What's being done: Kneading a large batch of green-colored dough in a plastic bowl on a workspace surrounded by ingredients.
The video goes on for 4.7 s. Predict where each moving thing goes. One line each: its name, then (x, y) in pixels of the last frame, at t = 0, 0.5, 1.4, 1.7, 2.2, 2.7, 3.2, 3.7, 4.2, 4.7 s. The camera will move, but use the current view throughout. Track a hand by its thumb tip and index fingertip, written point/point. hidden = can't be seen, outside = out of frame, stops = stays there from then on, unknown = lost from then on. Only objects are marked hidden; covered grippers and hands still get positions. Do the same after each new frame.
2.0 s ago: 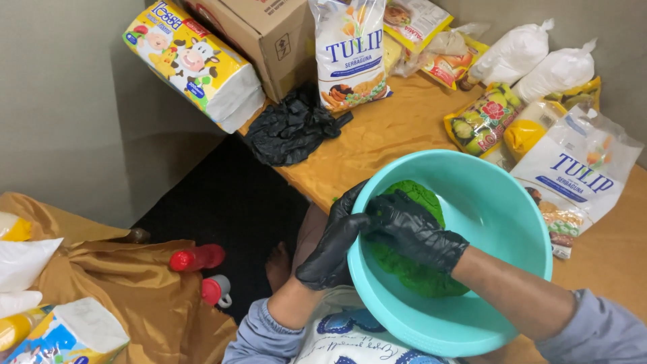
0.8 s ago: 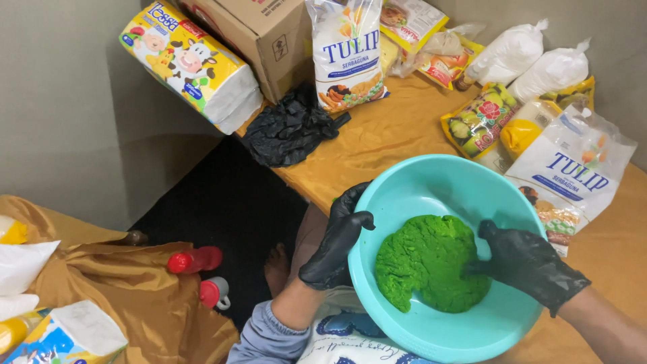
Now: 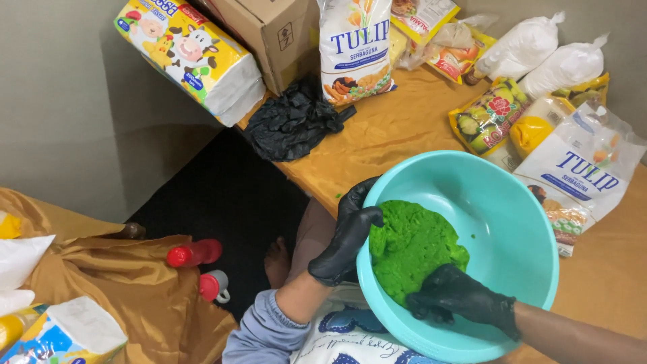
green dough: (414, 251) (411, 236) (414, 224) (417, 217) (434, 208) (441, 222) (448, 234) (452, 218) (450, 216) (449, 211)
left hand: (383, 218)/(386, 179) (379, 216)/(385, 182) (385, 219)/(389, 172) (384, 224)/(389, 172) (381, 226)/(385, 178) (378, 225)/(382, 180) (378, 227)/(384, 182) (380, 226)/(381, 181) (376, 231)/(379, 181) (376, 230)/(377, 178)
right hand: (405, 288)/(413, 300) (399, 286)/(395, 283) (383, 224)/(390, 197) (398, 202)/(415, 189) (390, 249)/(390, 238) (405, 227)/(422, 215) (440, 226)/(440, 215) (401, 262)/(422, 224) (467, 264)/(460, 231) (485, 203)/(471, 196)

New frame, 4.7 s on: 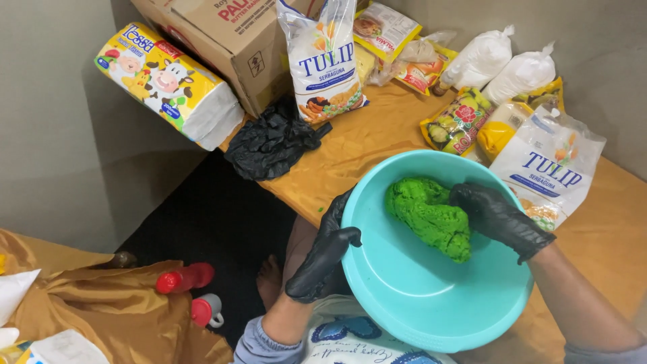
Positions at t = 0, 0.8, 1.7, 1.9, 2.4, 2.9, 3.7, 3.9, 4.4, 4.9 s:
green dough: (429, 216) (424, 214) (426, 213) (424, 209) (421, 199) (433, 208) (408, 211) (404, 216) (422, 209) (438, 211)
right hand: (461, 206)/(447, 200) (441, 207)/(436, 196) (466, 227)/(462, 213) (464, 211)/(457, 203) (380, 224)/(382, 178) (421, 210)/(432, 167) (389, 224)/(414, 167) (392, 232)/(384, 183) (432, 223)/(438, 163) (465, 211)/(464, 211)

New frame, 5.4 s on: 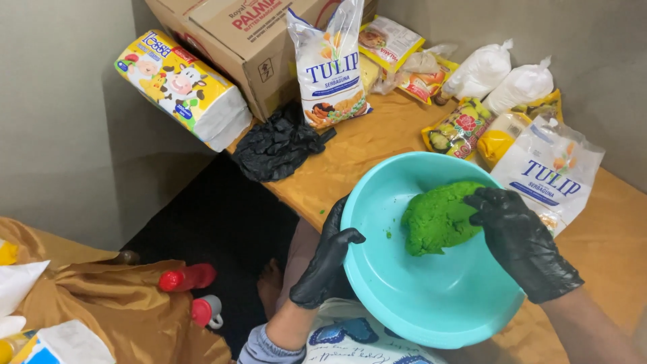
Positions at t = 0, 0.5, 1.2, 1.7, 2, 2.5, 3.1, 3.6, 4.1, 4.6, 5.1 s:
green dough: (442, 216) (440, 217) (431, 202) (418, 215) (408, 213) (411, 214) (412, 211) (410, 205) (405, 201) (446, 225) (427, 249)
right hand: (482, 219)/(467, 200) (474, 209)/(478, 192) (414, 227)/(404, 183) (411, 239)/(397, 202) (394, 213)/(400, 187) (389, 241)/(384, 215) (398, 239)/(373, 200) (438, 189)/(427, 170) (411, 227)/(388, 179) (430, 240)/(447, 185) (411, 267)/(421, 211)

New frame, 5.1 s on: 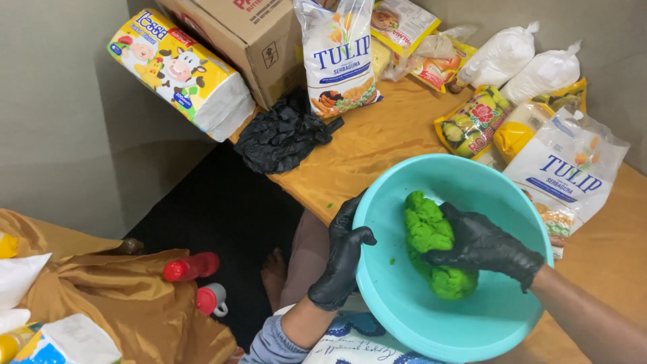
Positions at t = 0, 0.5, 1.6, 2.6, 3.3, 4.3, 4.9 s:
green dough: (437, 245) (405, 255) (412, 245) (414, 235) (424, 252) (437, 236) (426, 220)
right hand: (420, 263)/(431, 205) (386, 255)/(385, 222) (387, 278)/(387, 210) (396, 275)/(384, 241) (402, 273)/(380, 264) (470, 271)/(470, 204) (425, 250)/(422, 190)

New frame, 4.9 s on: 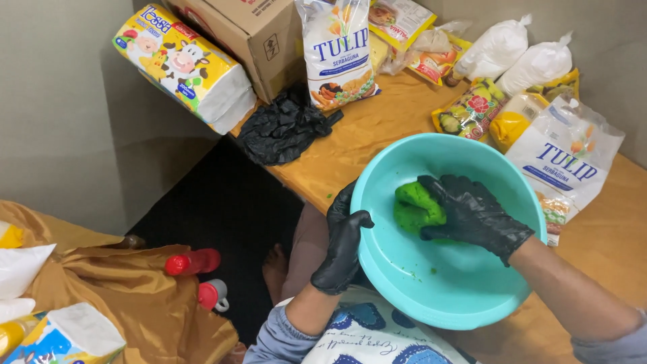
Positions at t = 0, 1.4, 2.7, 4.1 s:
green dough: (425, 209) (429, 207) (400, 217) (407, 198)
left hand: (374, 217)/(366, 181) (375, 218)/(368, 184) (373, 220)/(367, 181) (371, 230)/(365, 197)
right hand: (424, 239)/(421, 180) (469, 200)/(463, 178) (393, 246)/(404, 233) (403, 210)/(396, 166)

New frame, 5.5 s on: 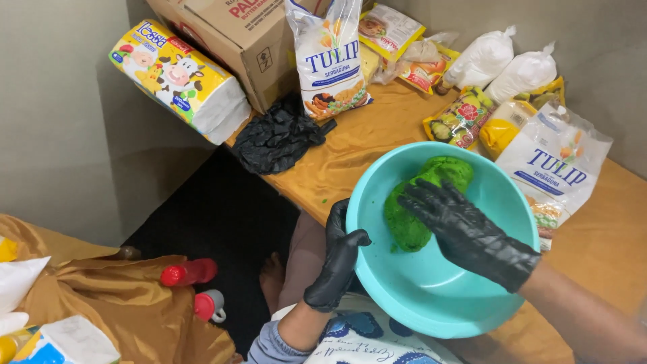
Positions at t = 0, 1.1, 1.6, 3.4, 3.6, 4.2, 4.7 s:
turquoise plastic bowl: (443, 241) (428, 250) (430, 244) (437, 250) (437, 251) (436, 248) (432, 245)
green dough: (425, 202) (430, 228) (403, 233) (429, 233) (429, 234) (414, 224) (405, 227)
left hand: (372, 236)/(362, 205) (355, 233)/(347, 203) (355, 235)/(352, 204) (358, 239)/(354, 198) (359, 239)/(355, 197) (362, 238)/(354, 199) (360, 234)/(352, 194)
right hand: (446, 225)/(407, 203) (410, 281)/(410, 275) (353, 229)/(361, 219) (462, 245)/(456, 206) (466, 290)/(441, 242) (383, 269)/(382, 269) (406, 211)/(409, 205)

